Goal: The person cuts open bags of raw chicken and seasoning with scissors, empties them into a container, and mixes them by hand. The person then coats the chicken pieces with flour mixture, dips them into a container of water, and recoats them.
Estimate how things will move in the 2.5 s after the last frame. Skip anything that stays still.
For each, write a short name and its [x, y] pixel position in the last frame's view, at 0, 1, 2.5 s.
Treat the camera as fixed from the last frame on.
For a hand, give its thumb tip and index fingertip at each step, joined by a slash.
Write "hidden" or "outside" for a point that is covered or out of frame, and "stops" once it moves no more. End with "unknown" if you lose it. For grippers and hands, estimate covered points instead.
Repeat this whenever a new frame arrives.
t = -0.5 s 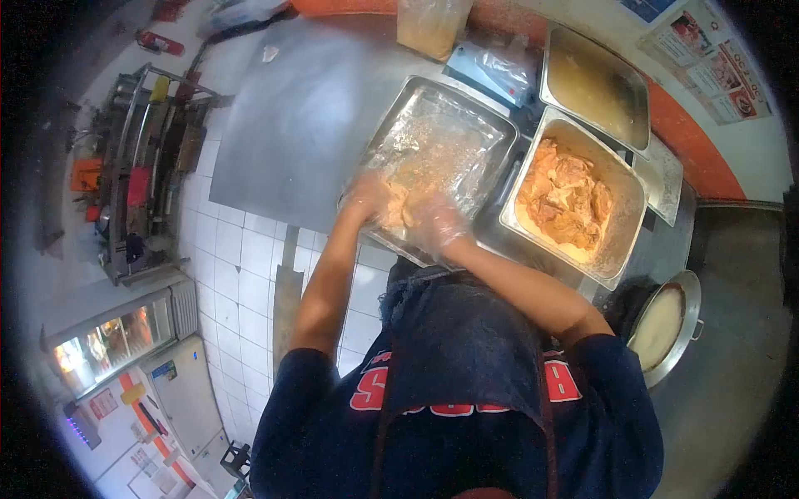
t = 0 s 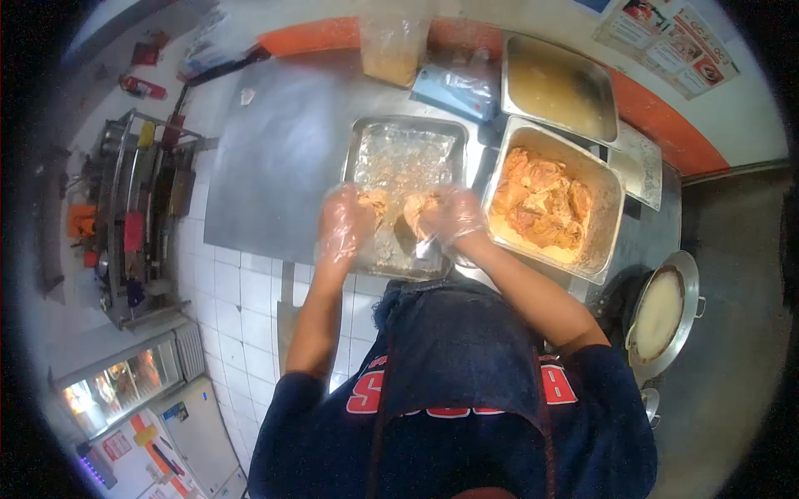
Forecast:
handful of coated raw chicken: [371, 203] hidden [560, 179]
handful of coated raw chicken: [419, 212] hidden [573, 189]
left hand: [366, 202]/[361, 193] [545, 83]/[545, 80] [564, 181]/[564, 165]
right hand: [433, 210]/[435, 202] [569, 103]/[569, 97] [579, 191]/[576, 180]

